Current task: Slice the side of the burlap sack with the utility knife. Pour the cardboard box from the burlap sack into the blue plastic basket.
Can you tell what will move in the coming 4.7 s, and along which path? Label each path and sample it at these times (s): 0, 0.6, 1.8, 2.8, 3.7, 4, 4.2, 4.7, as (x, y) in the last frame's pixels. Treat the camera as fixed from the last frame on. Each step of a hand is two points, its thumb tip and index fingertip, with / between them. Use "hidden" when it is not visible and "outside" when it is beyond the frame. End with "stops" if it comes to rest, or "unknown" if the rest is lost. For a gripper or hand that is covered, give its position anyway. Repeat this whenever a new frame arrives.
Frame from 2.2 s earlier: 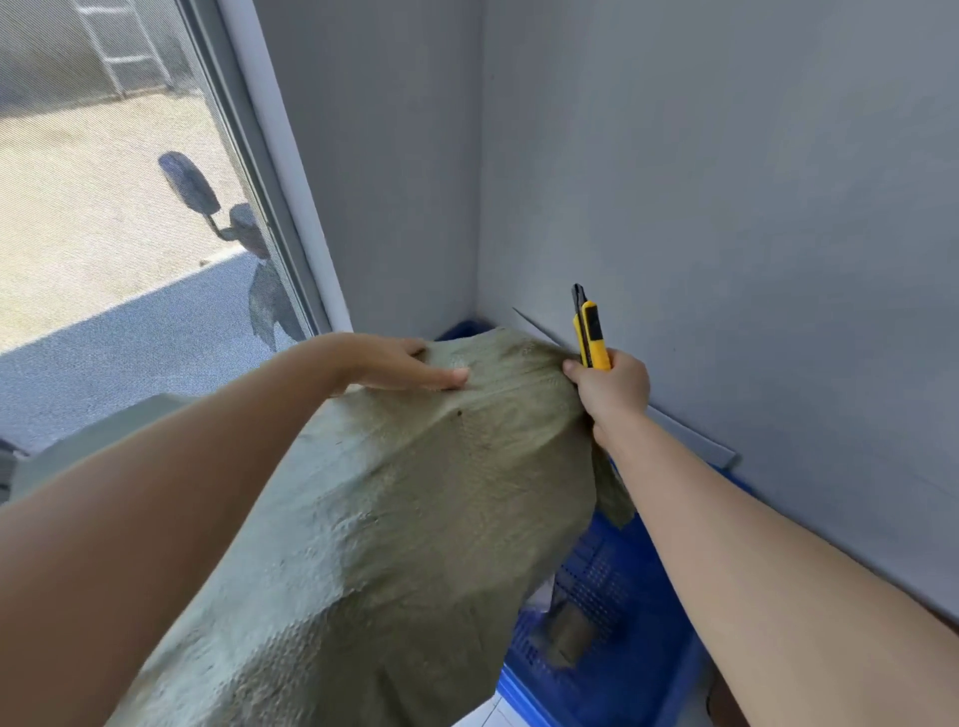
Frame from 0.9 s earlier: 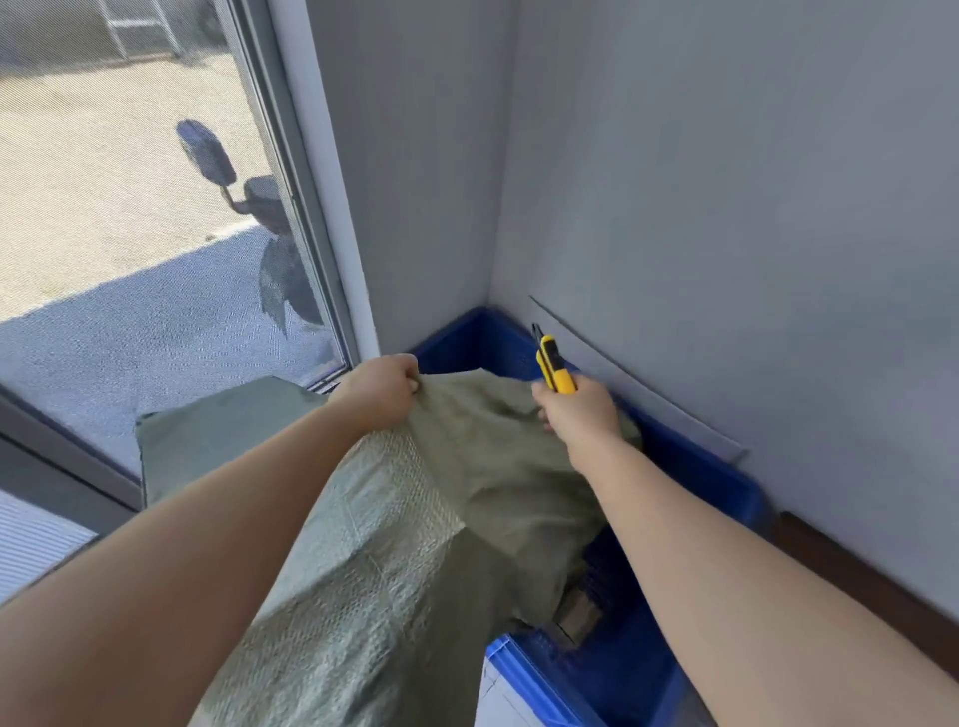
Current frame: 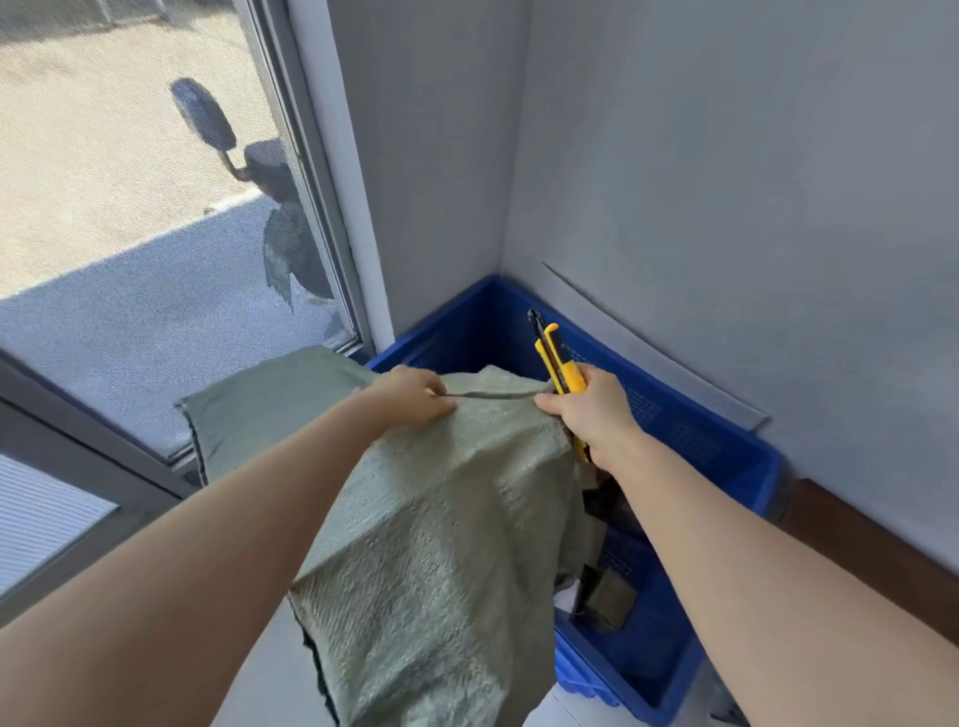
green woven burlap sack: (427, 517) (434, 516) (450, 514) (428, 496) (453, 465) (454, 456) (452, 452) (467, 461)
yellow and black utility knife: (563, 373) (577, 354) (528, 364) (546, 390) (568, 442) (595, 432) (598, 429) (672, 479)
left hand: (457, 398)/(442, 396) (409, 371)/(405, 377) (411, 406)/(387, 397) (433, 364)/(426, 378) (455, 375)/(427, 350) (406, 422)/(426, 403) (400, 378)/(408, 387) (388, 357)/(399, 362)
right hand: (532, 398)/(542, 384) (548, 375)/(559, 373) (525, 386)/(529, 387) (522, 407)/(541, 412) (550, 464)/(563, 461) (572, 449)/(581, 457) (576, 445)/(589, 460) (641, 487)/(678, 523)

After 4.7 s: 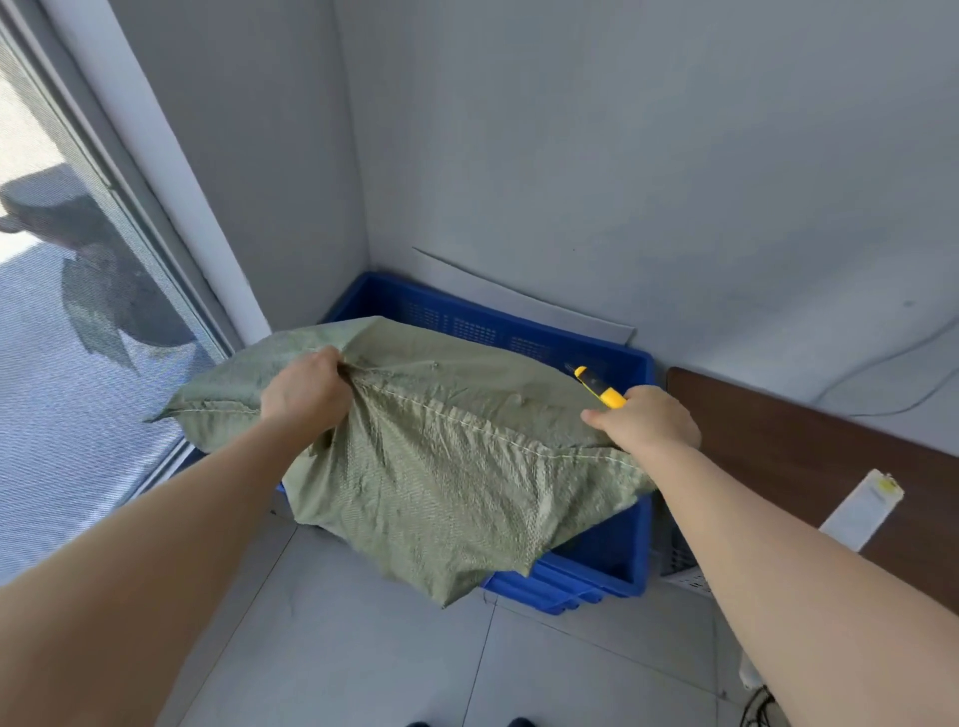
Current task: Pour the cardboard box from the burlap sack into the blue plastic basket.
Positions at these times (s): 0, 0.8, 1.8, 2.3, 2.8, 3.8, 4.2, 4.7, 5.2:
green woven burlap sack: (435, 442) (450, 417) (457, 359) (444, 370) (451, 368) (448, 355) (451, 354) (454, 330) (460, 285)
yellow and black utility knife: (604, 391) (666, 354) (671, 277) (687, 275) (706, 263) (649, 236) (631, 227) (691, 165) (745, 84)
left hand: (320, 373)/(332, 375) (323, 310)/(323, 322) (339, 253)/(355, 264) (336, 355)/(341, 338) (276, 349)/(288, 359) (340, 233)/(370, 243) (357, 200)/(398, 205) (349, 154)/(397, 143) (349, 29)/(402, 15)
right hand: (583, 407)/(618, 423) (644, 374)/(648, 378) (627, 290)/(647, 294) (651, 292)/(659, 291) (668, 297)/(664, 286) (616, 259)/(628, 264) (604, 251)/(619, 251) (646, 190)/(658, 195) (689, 105)/(701, 118)

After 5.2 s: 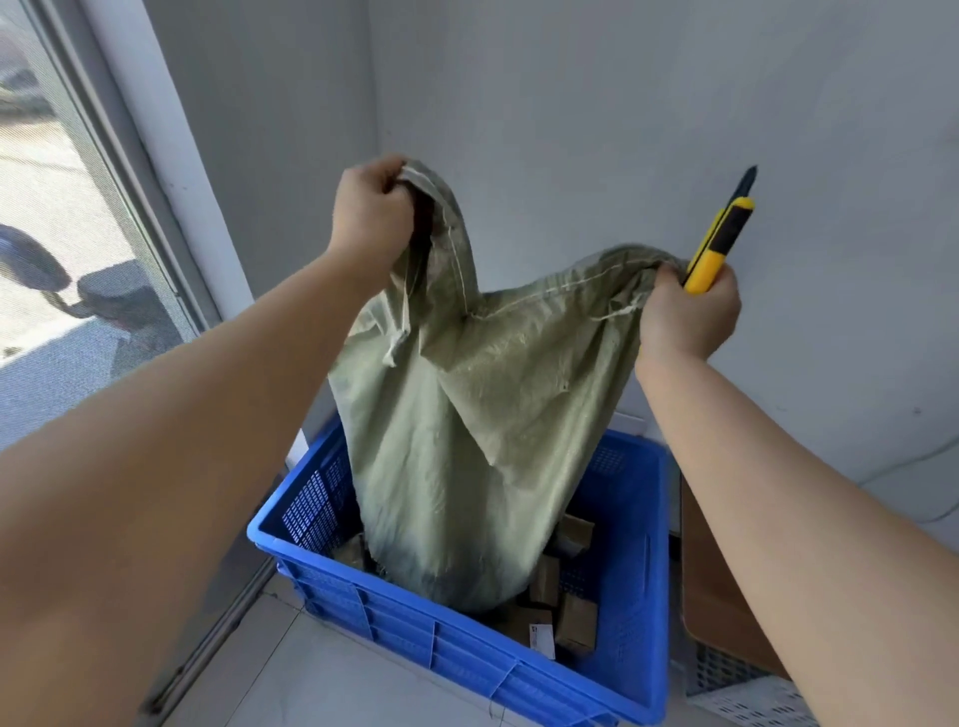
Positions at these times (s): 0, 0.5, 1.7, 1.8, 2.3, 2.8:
green woven burlap sack: (472, 408) (477, 402) (461, 369) (459, 377) (456, 371) (442, 395)
yellow and black utility knife: (715, 255) (702, 227) (712, 137) (704, 164) (716, 142) (738, 159)
left hand: (392, 210)/(434, 205) (383, 175)/(423, 170) (393, 169)/(426, 171) (385, 166)/(422, 168) (326, 113)/(376, 94) (243, 108)/(291, 92)
right hand: (671, 265)/(680, 279) (660, 238)/(673, 255) (648, 159)/(667, 160) (646, 183)/(663, 185) (656, 159)/(682, 170) (665, 181)/(696, 187)

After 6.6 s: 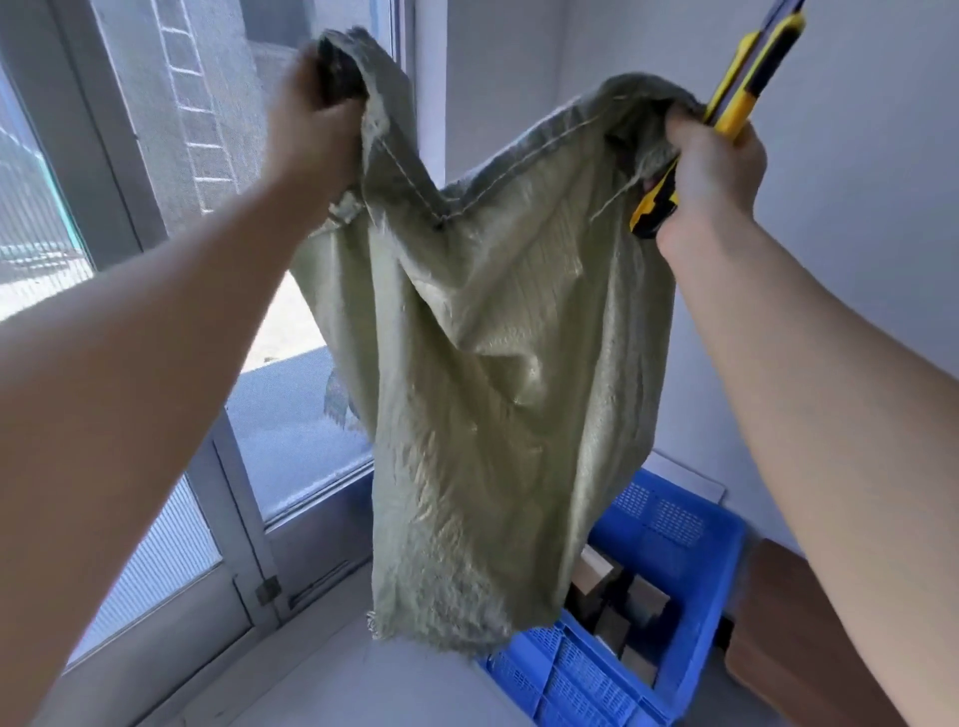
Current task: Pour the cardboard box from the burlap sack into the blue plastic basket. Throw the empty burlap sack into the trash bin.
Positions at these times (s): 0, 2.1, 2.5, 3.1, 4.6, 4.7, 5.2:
green woven burlap sack: hidden hidden hidden (517, 235) (383, 375) (352, 408) (218, 687)
yellow and black utility knife: hidden hidden hidden (671, 137) (529, 155) (507, 168) (412, 296)

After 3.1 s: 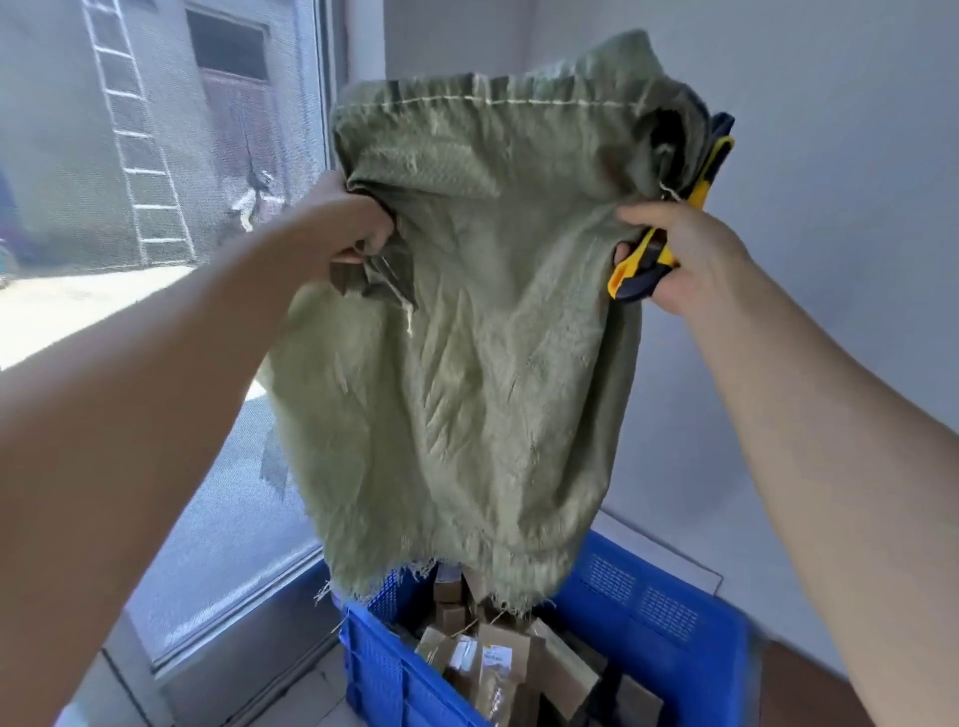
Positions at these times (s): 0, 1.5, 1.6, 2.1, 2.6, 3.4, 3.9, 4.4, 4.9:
green woven burlap sack: (472, 330) outside outside hidden hidden hidden hidden hidden hidden
yellow and black utility knife: (686, 207) (485, 250) (443, 283) outside hidden hidden hidden hidden hidden
right hand: (611, 218)/(629, 214) (376, 264)/(404, 271) (318, 308)/(351, 312) outside unknown

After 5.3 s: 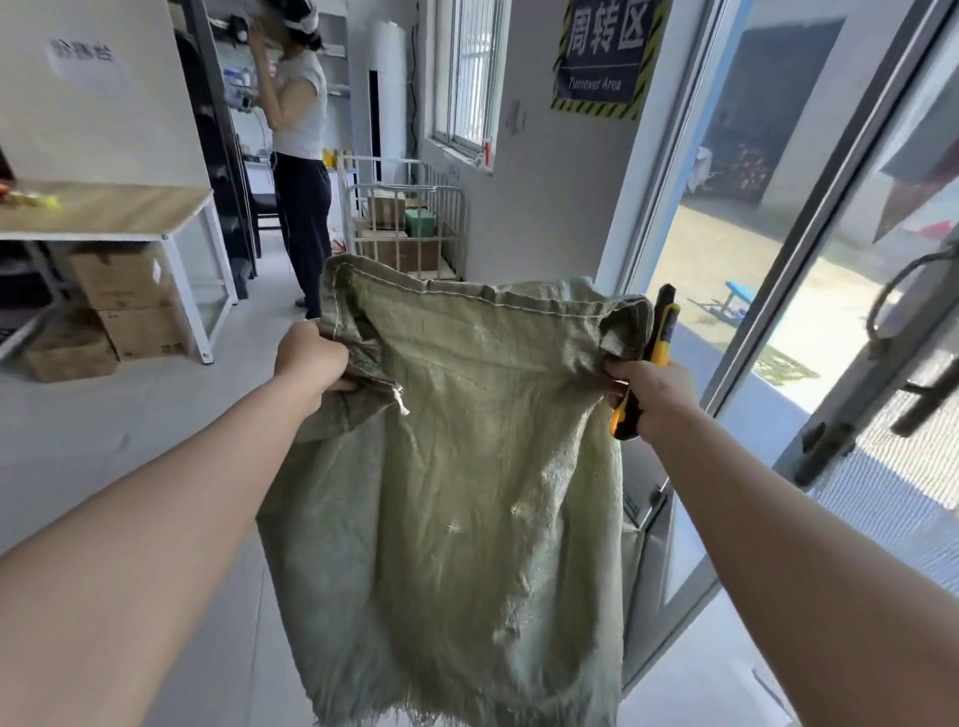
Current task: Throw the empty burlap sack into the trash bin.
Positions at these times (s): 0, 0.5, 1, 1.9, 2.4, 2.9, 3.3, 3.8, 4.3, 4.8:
green woven burlap sack: (457, 495) (437, 361) (436, 303) (444, 238) (445, 243) (450, 270) (448, 303) (450, 324) (459, 300) (460, 302)
yellow and black utility knife: (652, 357) (579, 279) (549, 247) (529, 206) (517, 232) (510, 268) (502, 301) (501, 320) (504, 294) (513, 276)
left hand: (341, 351)/(351, 328) (364, 278)/(368, 274) (379, 242)/(375, 239) (408, 205)/(408, 201) (411, 232)/(412, 225) (413, 266)/(414, 259) (420, 301)/(420, 296) (421, 323)/(421, 324) (439, 297)/(440, 299) (456, 280)/(460, 282)
right hand: (603, 371)/(622, 370) (546, 293)/(556, 292) (524, 260)/(533, 256) (512, 214)/(518, 211) (500, 241)/(505, 236) (494, 274)/(498, 274) (490, 309)/(493, 305) (491, 326)/(493, 326) (494, 301)/(494, 297) (504, 284)/(504, 279)

